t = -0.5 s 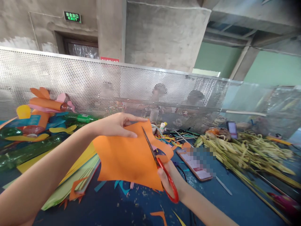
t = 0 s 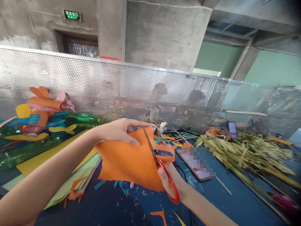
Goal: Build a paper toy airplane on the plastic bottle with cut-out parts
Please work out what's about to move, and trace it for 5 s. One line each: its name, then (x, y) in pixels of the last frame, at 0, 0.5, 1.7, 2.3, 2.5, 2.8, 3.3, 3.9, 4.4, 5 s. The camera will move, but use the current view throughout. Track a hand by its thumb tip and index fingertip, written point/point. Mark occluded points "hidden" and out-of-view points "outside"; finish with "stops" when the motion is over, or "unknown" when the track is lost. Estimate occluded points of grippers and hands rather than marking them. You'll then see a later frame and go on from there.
large orange paper sheet: (129, 160) (130, 162) (113, 146) (79, 146) (80, 152) stops
red and yellow scissors: hidden (158, 163) (163, 150) (157, 170) (155, 171) (164, 168) stops
orange paper strip: hidden hidden (133, 119) (90, 120) (104, 115) (130, 143) (135, 166) (138, 162) stops
left hand: (140, 144)/(151, 125) (138, 147)/(149, 131) (113, 122)/(119, 110) (89, 116)/(87, 111) (107, 107)/(105, 107) (133, 121)/(134, 116) (138, 154)/(137, 153) (131, 151)/(136, 155) (134, 156)/(136, 156) (133, 155)/(135, 156)

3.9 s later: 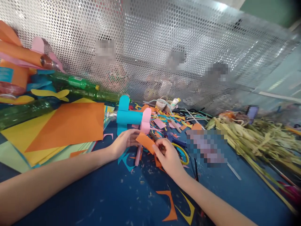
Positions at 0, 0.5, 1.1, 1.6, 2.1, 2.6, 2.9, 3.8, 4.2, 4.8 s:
left hand: (138, 129)/(143, 133) (142, 135)/(143, 134) (140, 134)/(142, 134) (142, 136)/(142, 135) (139, 132)/(141, 136) (138, 132)/(140, 134) (139, 132)/(141, 134) (143, 139)/(142, 137) (143, 138)/(140, 137) (141, 136)/(139, 135)
right hand: (154, 144)/(156, 149) (153, 146)/(157, 150) (153, 146)/(155, 145) (154, 146)/(155, 146) (153, 146)/(155, 146) (154, 144)/(153, 145) (154, 144)/(154, 144) (155, 143)/(156, 145) (159, 138)/(159, 142) (158, 141)/(160, 146)

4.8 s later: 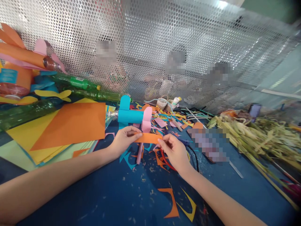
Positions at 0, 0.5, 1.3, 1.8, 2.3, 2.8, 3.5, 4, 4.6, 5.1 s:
red and yellow scissors: (165, 154) (165, 154) (165, 154) (165, 154) (165, 154) (165, 154) (164, 148) (173, 138) (163, 146) (163, 146)
orange paper strip: (150, 138) (151, 140) (152, 135) (152, 133) (152, 135) (150, 138) (145, 135) (141, 123) (145, 127) (146, 128)
left hand: (142, 134)/(140, 134) (143, 136)/(141, 135) (143, 135)/(141, 133) (142, 133)/(140, 133) (144, 135)/(141, 134) (143, 134)/(143, 136) (142, 133)/(142, 134) (139, 121)/(138, 123) (143, 125)/(143, 125) (144, 127)/(144, 126)
right hand: (159, 139)/(162, 144) (163, 136)/(160, 141) (164, 134)/(162, 140) (160, 141)/(163, 137) (166, 135)/(167, 133) (165, 136)/(166, 135) (169, 154)/(172, 151) (168, 142)/(167, 146) (162, 152)/(158, 155) (159, 149)/(160, 156)

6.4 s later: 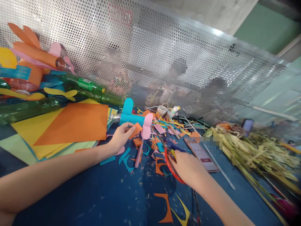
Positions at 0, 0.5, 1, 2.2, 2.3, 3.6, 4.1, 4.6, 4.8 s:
red and yellow scissors: (168, 154) (162, 159) stops
orange paper strip: (135, 131) (146, 148) (140, 134) (136, 130) (137, 131) (148, 163) stops
small orange paper piece: hidden hidden (165, 133) (155, 125) (163, 118) hidden hidden hidden hidden
dark blue glue gun: (174, 146) (174, 146) (174, 146) (174, 146) (174, 146) (173, 145) (172, 144) (179, 135) (182, 131)
left hand: (137, 126)/(136, 129) (151, 147)/(146, 146) (139, 132)/(139, 134) (132, 128)/(135, 129) (134, 130)/(136, 130) (124, 119)/(121, 108) (123, 123)/(122, 110) (122, 127)/(122, 111) (124, 126)/(123, 112)
right hand: (168, 154)/(174, 162) (157, 152)/(157, 147) (173, 134)/(173, 131) (158, 122)/(156, 124) (167, 118)/(164, 119) (178, 149)/(174, 142) (178, 150)/(175, 145) unknown

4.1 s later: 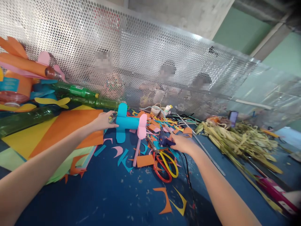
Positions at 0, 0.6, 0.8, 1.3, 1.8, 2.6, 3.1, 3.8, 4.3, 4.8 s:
bottle airplane with blue and pink paper: (127, 123) (127, 123) (129, 122) (133, 119) (143, 116) (144, 116) (145, 116) (143, 117) (145, 117) (138, 117)
dark blue glue gun: (166, 141) (172, 132) (174, 128) (180, 115) (158, 129) (160, 128) (162, 127) (165, 127) (159, 129) (196, 115)
left hand: (119, 126)/(117, 113) (119, 130)/(118, 115) (120, 129)/(118, 116) (125, 127)/(121, 113) (134, 129)/(130, 113) (133, 128)/(131, 113) (133, 129)/(133, 114) (133, 128)/(132, 113) (133, 130)/(133, 115) (130, 127)/(125, 112)

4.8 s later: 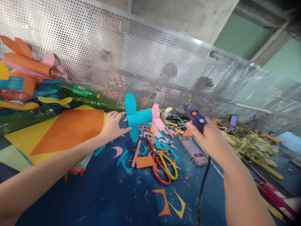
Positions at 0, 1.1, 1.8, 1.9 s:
orange paper strip: (145, 162) (146, 169) (151, 136) (151, 135)
bottle airplane with blue and pink paper: (138, 118) (138, 115) (155, 126) (155, 125)
dark blue glue gun: (196, 117) (176, 150) hidden hidden
left hand: (131, 127)/(126, 113) (131, 126)/(125, 113) (139, 138)/(140, 122) (139, 138)/(140, 122)
right hand: (187, 125)/(189, 126) (151, 159)/(148, 160) (160, 134)/(162, 132) (160, 134)/(162, 132)

